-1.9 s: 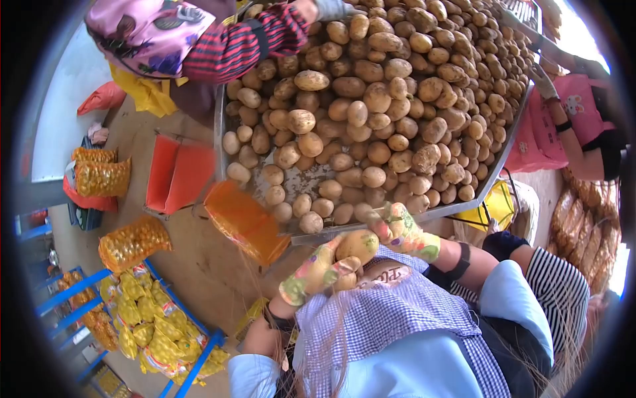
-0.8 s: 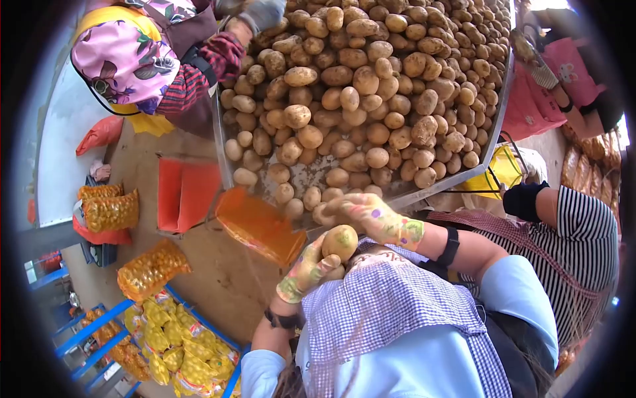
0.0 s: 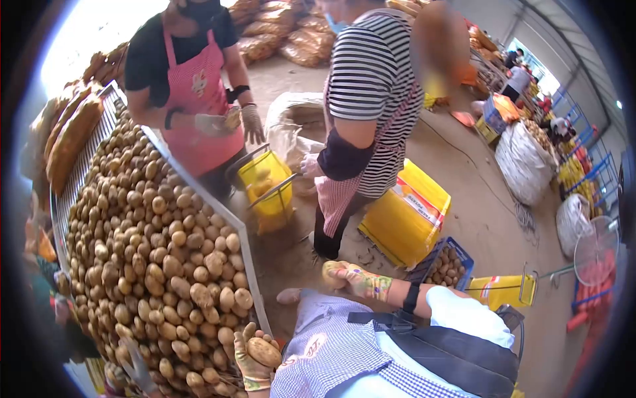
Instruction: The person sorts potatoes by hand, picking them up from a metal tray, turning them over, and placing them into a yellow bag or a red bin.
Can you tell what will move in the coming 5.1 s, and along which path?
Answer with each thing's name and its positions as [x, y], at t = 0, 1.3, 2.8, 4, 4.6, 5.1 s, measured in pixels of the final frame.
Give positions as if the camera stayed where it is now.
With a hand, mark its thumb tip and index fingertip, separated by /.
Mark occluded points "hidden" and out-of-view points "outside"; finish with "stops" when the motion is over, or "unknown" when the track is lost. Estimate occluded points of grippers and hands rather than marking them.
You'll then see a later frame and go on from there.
oval tan potato: [264, 351] [246, 332] [244, 323] [191, 313] [225, 383] [229, 381]
small brown potato: [335, 274] [244, 212] hidden hidden hidden hidden
left hand: [234, 335]/[250, 326] [225, 326]/[233, 318] [223, 315]/[232, 307] [200, 344]/[204, 336] [216, 391]/[212, 378] [221, 390]/[216, 376]
right hand: [330, 275]/[326, 272] [244, 202]/[241, 204] [370, 75]/[372, 29] [196, 325]/[187, 310] [170, 337]/[146, 336] [182, 348]/[165, 350]

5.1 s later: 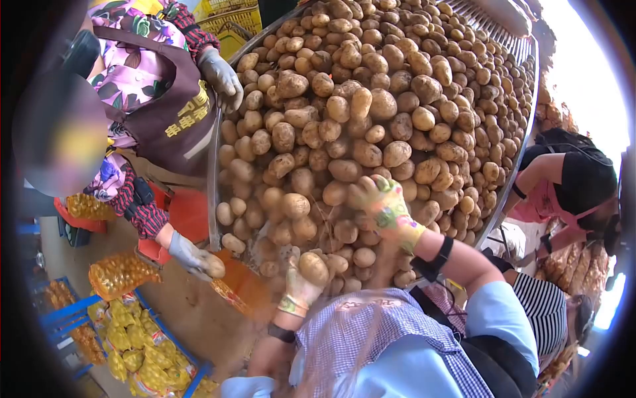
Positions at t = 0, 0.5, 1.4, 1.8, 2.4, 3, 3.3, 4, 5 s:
oval tan potato: [313, 269] [315, 282] [336, 336] [334, 317] [318, 298] [312, 295] [336, 318] [328, 345] [334, 345]
round dirt-speckled potato: [360, 195] [359, 263] [389, 293] [371, 299] [350, 291] [346, 290] [363, 312] [352, 344] [354, 351]
large oblong potato: hidden hidden hidden hidden hidden [371, 199] [371, 276] [378, 328] [374, 353]
left hand: [290, 249]/[315, 250] [288, 267]/[321, 263] [305, 324]/[349, 319] [311, 299]/[339, 293] [290, 277]/[323, 279] [284, 274]/[332, 264] [324, 314]/[354, 264] [343, 334]/[368, 311] [357, 337]/[367, 331]
right hand: [359, 216]/[352, 186] [375, 272]/[356, 236] [402, 267]/[374, 275] [385, 276]/[361, 275] [358, 245]/[353, 216] [386, 215]/[369, 187] [376, 297]/[393, 257] [377, 334]/[369, 303] [420, 336]/[432, 316]

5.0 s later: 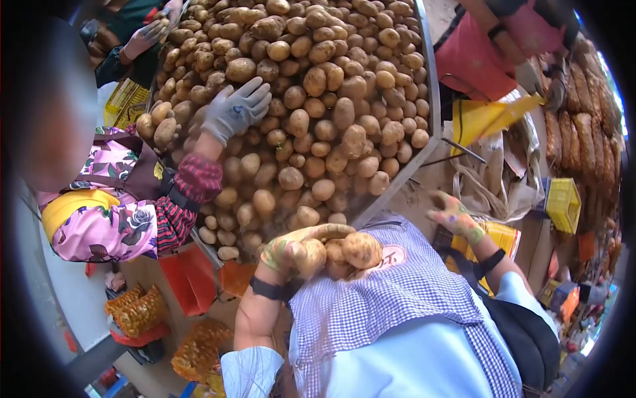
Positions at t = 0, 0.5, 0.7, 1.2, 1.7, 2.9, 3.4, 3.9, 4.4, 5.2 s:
oval tan potato: [310, 257] [306, 261] [304, 261] [309, 249] [294, 282] [327, 279] [304, 274] [297, 266] [303, 248] [269, 301]
round dirt-speckled potato: [338, 257] [332, 263] [332, 263] [334, 254] [311, 271] [338, 266] [325, 269] [317, 248] [322, 230] [280, 280]
large oblong potato: [362, 250] [351, 249] [355, 247] [359, 242] [324, 254] [365, 256] [341, 239] [290, 236] [300, 218] [256, 275]
round muddy potato: hidden hidden hidden hidden hidden hidden hidden hidden [234, 73] [258, 224]
left hand: [318, 235]/[345, 233] [287, 251]/[339, 230] [300, 250]/[340, 233] [319, 236]/[352, 226] [287, 261]/[320, 243] [347, 288]/[356, 247] [313, 261]/[335, 243] [286, 249]/[298, 231] [296, 249]/[301, 244] [244, 296]/[269, 261]
right hand: [428, 217]/[431, 192] [349, 248]/[331, 230] [352, 224]/[339, 221] [386, 221]/[372, 214] [342, 266]/[314, 239] [423, 209]/[425, 192] [350, 232]/[332, 216] [296, 225]/[280, 208] [240, 85]/[232, 61] [251, 202]/[248, 214]

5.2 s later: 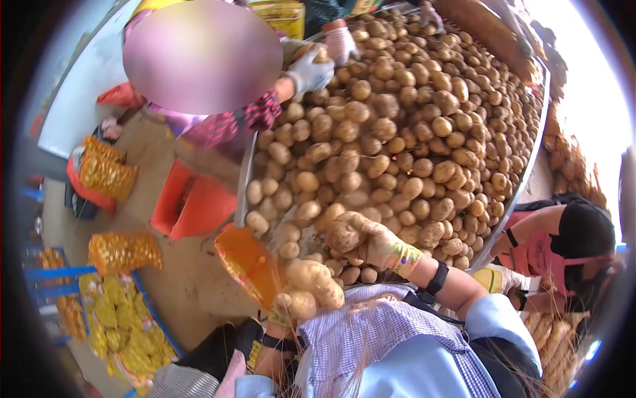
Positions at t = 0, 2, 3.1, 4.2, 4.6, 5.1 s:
oval tan potato: [301, 304] [290, 332] [298, 304] [393, 277] [449, 285] [482, 285]
round dirt-speckled potato: [329, 295] [316, 328] hidden hidden hidden hidden
large oblong potato: [308, 275] [302, 308] [286, 288] [438, 268] [475, 294] hidden
round muddy potato: [343, 236] [348, 325] [342, 296] [410, 277] [460, 290] hidden
left hand: [287, 284]/[324, 270] [277, 307]/[310, 295] [273, 290]/[300, 279] [397, 248]/[409, 259] [462, 269]/[460, 276] [488, 270]/[484, 277]
right hand: [359, 217]/[337, 220] [362, 292]/[345, 292] [348, 304]/[337, 279] [454, 271]/[424, 256] [486, 298]/[471, 279] [503, 291]/[491, 281]

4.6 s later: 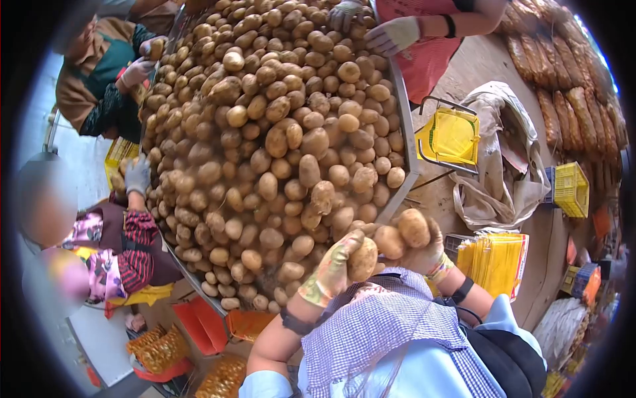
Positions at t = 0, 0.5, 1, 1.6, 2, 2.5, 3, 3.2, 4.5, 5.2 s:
oval tan potato: [362, 259] [421, 201] hidden hidden hidden hidden hidden hidden hidden hidden
smooth tan potato: hidden hidden hidden hidden hidden [242, 319] [252, 324] [259, 324] hidden [309, 335]
smooth golden potato: hidden hidden hidden hidden hidden hidden [243, 273] [249, 271] [292, 337] [323, 316]
left hand: [357, 236]/[375, 228] [411, 183]/[419, 185] [323, 233]/[330, 230] [252, 320]/[253, 316] [241, 311]/[245, 304] [230, 320]/[239, 303] [239, 322]/[245, 315] [246, 324]/[251, 316] [297, 351]/[293, 332] [326, 333]/[329, 318]
right hand: [435, 217]/[393, 217] [462, 173]/[444, 165] [395, 166]/[393, 151] [285, 292]/[256, 279] [264, 276]/[235, 267] [247, 307]/[239, 299] [269, 306]/[245, 295] [261, 280]/[242, 264] [288, 333]/[281, 326] [345, 263]/[337, 246]

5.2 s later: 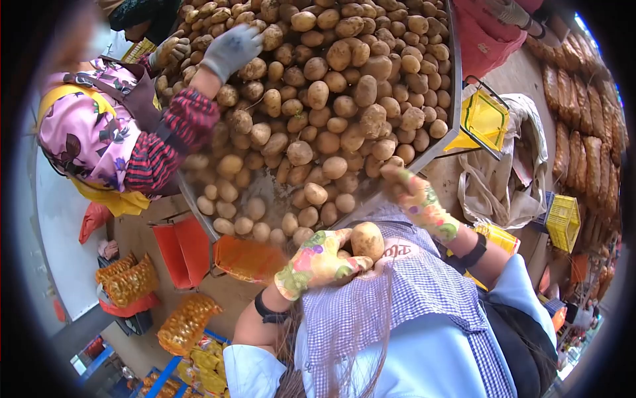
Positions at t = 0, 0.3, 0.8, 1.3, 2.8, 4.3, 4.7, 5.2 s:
smooth golden potato: [367, 242] [383, 213] [358, 209] [369, 195] hidden hidden hidden hidden
long rough potato: hidden hidden hidden hidden [221, 193] [221, 193] [221, 193] [229, 205]
left hand: [370, 262]/[368, 247] [381, 238]/[369, 212] [322, 180]/[365, 187] [345, 182]/[376, 183] [232, 249]/[247, 234] [251, 239]/[236, 245] [231, 199]/[209, 198] [214, 218]/[226, 202]
right hand: [393, 189]/[384, 172] [380, 244]/[371, 195] [466, 153]/[446, 153] [457, 126]/[439, 120] [278, 229]/[252, 213] [266, 223]/[239, 205] [228, 183]/[206, 171] [290, 210]/[277, 200]

